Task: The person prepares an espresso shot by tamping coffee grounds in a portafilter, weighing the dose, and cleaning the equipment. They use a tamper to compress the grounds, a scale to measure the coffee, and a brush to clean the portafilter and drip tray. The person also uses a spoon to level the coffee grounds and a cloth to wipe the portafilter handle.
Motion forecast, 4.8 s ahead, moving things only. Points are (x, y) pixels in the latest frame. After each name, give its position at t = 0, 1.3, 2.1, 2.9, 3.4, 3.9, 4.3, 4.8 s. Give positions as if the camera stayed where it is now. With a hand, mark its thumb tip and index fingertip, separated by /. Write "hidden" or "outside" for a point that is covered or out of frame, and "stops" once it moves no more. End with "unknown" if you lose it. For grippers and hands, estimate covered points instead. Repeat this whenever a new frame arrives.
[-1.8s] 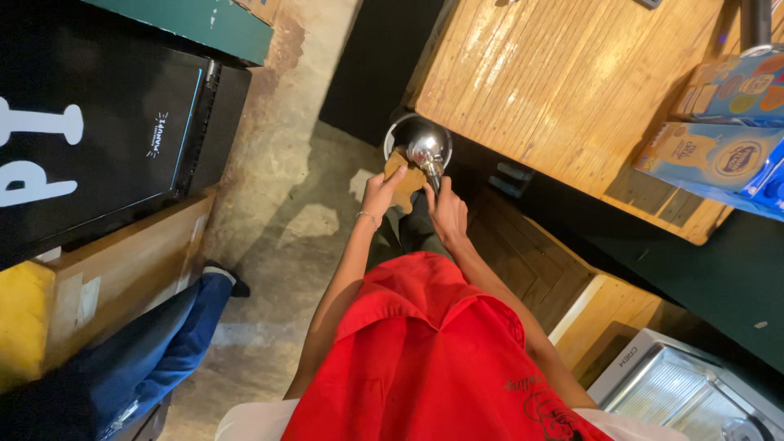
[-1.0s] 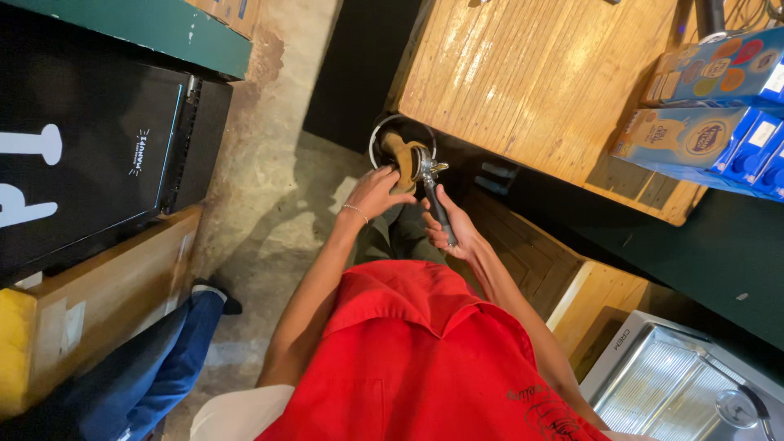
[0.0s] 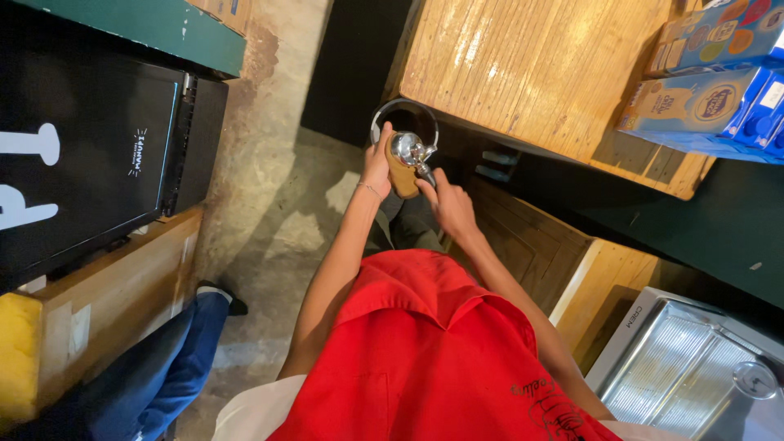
steel spouted portafilter with black handle: (419, 163) (432, 170) (423, 154) (435, 179) (426, 160) (443, 179) (436, 175) (455, 165)
brown cloth: (399, 175) (413, 168) (399, 158) (416, 148) (419, 171) (423, 159) (429, 181) (412, 146)
left hand: (392, 126)/(402, 139) (413, 170)/(402, 154) (381, 150)/(384, 154) (417, 174)/(396, 172) (399, 141)/(410, 151) (418, 151)/(411, 162) (417, 153)/(418, 168) (421, 171)/(409, 171)
right hand: (417, 182)/(432, 187) (432, 161)/(427, 188) (421, 173)/(433, 179) (446, 172)/(432, 199) (423, 173)/(424, 197) (452, 174)/(437, 199) (436, 178)/(430, 201) (450, 182)/(448, 197)

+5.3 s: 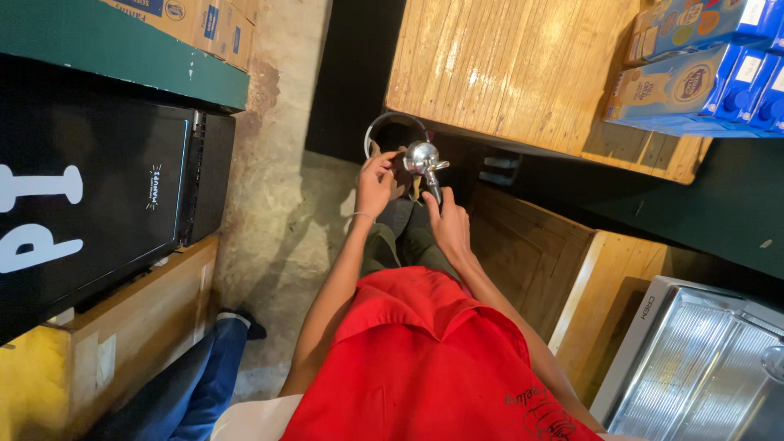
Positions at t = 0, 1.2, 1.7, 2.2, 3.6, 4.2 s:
steel spouted portafilter with black handle: (429, 174) (424, 195) (424, 172) (416, 187) (452, 211) (513, 287)
left hand: (391, 172)/(395, 155) (402, 166)/(398, 137) (395, 184)/(393, 160) (374, 174)/(376, 164) (415, 191)/(414, 178) (502, 272)/(510, 265)
right hand: (427, 195)/(435, 199) (433, 198)/(417, 215) (425, 196)/(432, 196) (418, 208)/(432, 207) (455, 231)/(447, 233) (518, 321)/(511, 315)

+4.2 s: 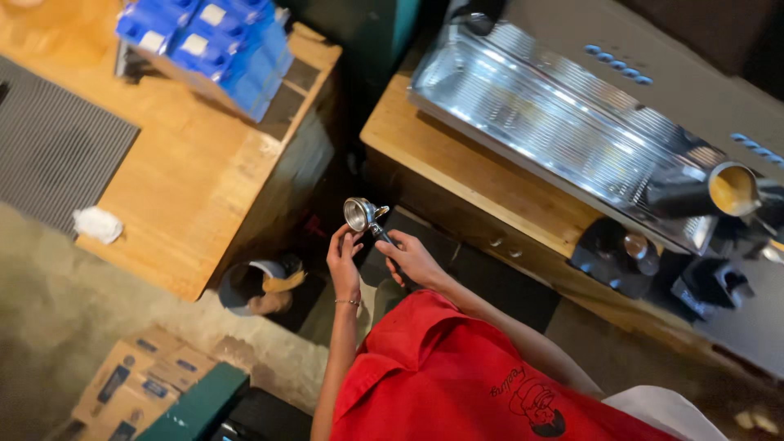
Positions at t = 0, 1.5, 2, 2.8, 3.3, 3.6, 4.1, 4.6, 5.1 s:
steel spouted portafilter with black handle: (374, 228) (635, 184) (674, 194) (675, 219) stops
black-handled portafilter with coffee grounds: hidden hidden hidden outside outside outside outside outside (780, 335)
left hand: (349, 235)/(351, 224) (590, 218)/(595, 221) (602, 237)/(603, 239) (673, 301)/(668, 303) (777, 320)/(777, 312) outside outside (780, 300)/(776, 288) (776, 306)/(770, 296)
right hand: (378, 245)/(377, 246) (634, 190)/(652, 190) (673, 223)/(687, 210) (737, 313)/(748, 302) outside outside outside outside/(783, 337) (780, 352)/(772, 350)

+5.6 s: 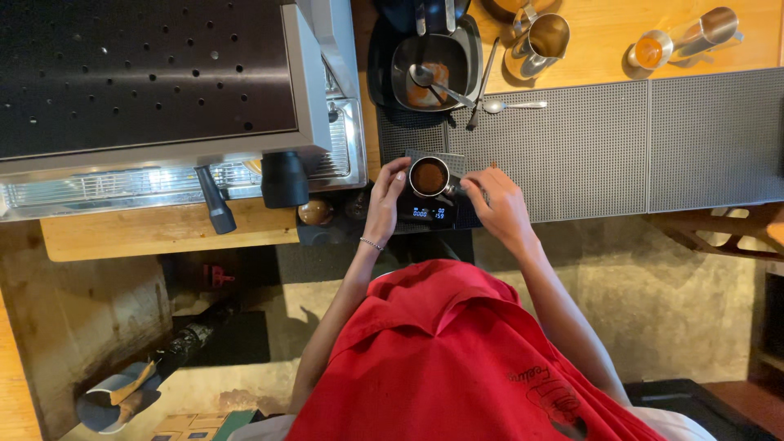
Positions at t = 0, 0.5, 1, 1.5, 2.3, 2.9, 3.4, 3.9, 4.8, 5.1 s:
square black bowl: (430, 74) (430, 74) (430, 74) (428, 82) (432, 90) (437, 99) (438, 95) (435, 92) (437, 85) (436, 85)
large steel spoon: (440, 86) (440, 86) (440, 84) (445, 73) (449, 99) (463, 82) (470, 82) (467, 86) (440, 112) (439, 108)
left hand: (402, 173)/(408, 159) (403, 167)/(410, 153) (400, 131)/(391, 114) (408, 114)/(398, 91) (404, 125)/(395, 92) (412, 133)/(404, 99) (411, 127)/(400, 90) (413, 129)/(400, 92) (418, 124)/(400, 90) (420, 123)/(401, 91)
right hand: (460, 183)/(461, 179) (468, 159)/(464, 160) (462, 97)/(471, 93) (465, 85)/(464, 72) (473, 109)/(466, 103) (485, 103)/(479, 92) (499, 102)/(489, 92) (498, 106)/(491, 98) (473, 119)/(468, 113) (474, 116)/(470, 109)

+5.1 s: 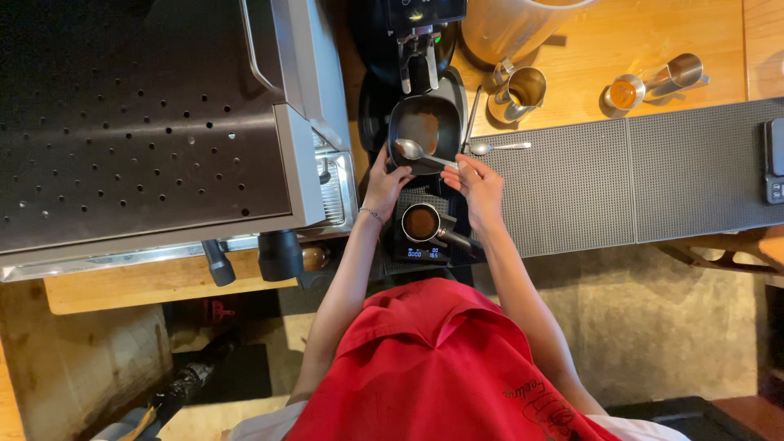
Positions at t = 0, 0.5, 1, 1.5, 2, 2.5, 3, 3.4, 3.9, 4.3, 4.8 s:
black-handled portafilter with coffee grounds: (440, 234) (440, 234) (440, 234) (440, 234) (440, 234) (440, 234) (440, 234) (441, 234) (447, 228) (439, 150) (423, 90)
square black bowl: (424, 134) (420, 133) (420, 137) (422, 137) (419, 135) (417, 124) (407, 119) stops
large steel spoon: (428, 157) (452, 179) (451, 220) (459, 146) (442, 141) (428, 136) stops
left hand: (411, 169)/(391, 139) (408, 168)/(395, 139) (407, 169)/(398, 140) (406, 170)/(396, 139) (406, 170)/(399, 145) (403, 153)/(388, 137) (398, 183)/(391, 165) (402, 188)/(399, 172) (394, 174)/(398, 160) (393, 144)/(400, 133) (393, 130)/(401, 118)
right hand: (462, 163)/(457, 156) (492, 188)/(486, 180) (484, 234)/(475, 226) (490, 164)/(482, 156) (470, 153)/(465, 146) (457, 155)/(462, 140) (459, 211)/(461, 195) (447, 245)/(458, 233) (455, 243)/(463, 234) (438, 177)/(445, 172) (419, 120)/(430, 117)

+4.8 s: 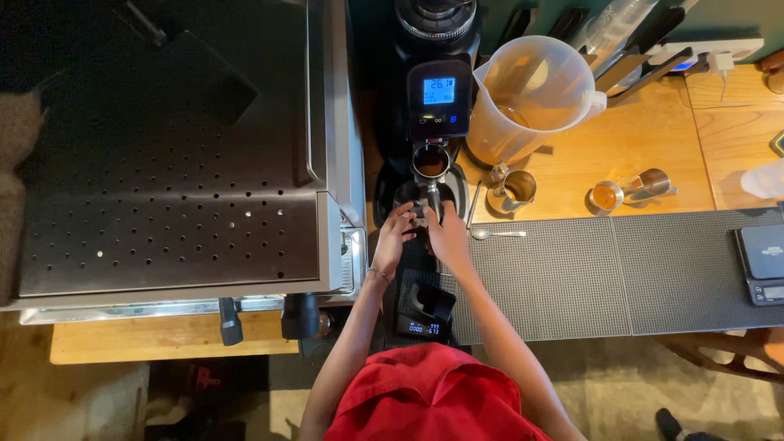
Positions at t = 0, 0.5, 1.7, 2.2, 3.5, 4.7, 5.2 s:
black-handled portafilter with coffee grounds: (432, 185) (430, 181) (430, 182) (431, 184) (451, 311) (444, 312) (444, 312)
left hand: (405, 214)/(412, 205) (407, 213)/(413, 203) (406, 214)/(413, 204) (403, 216)/(410, 207) (397, 281)/(405, 270) (396, 268)/(407, 260) (399, 256)/(406, 249)
right hand: (428, 208)/(437, 206) (424, 200)/(436, 197) (423, 201)/(429, 202) (426, 203)/(429, 203) (457, 329)/(460, 319) (461, 269)/(457, 273) (455, 234)/(467, 230)

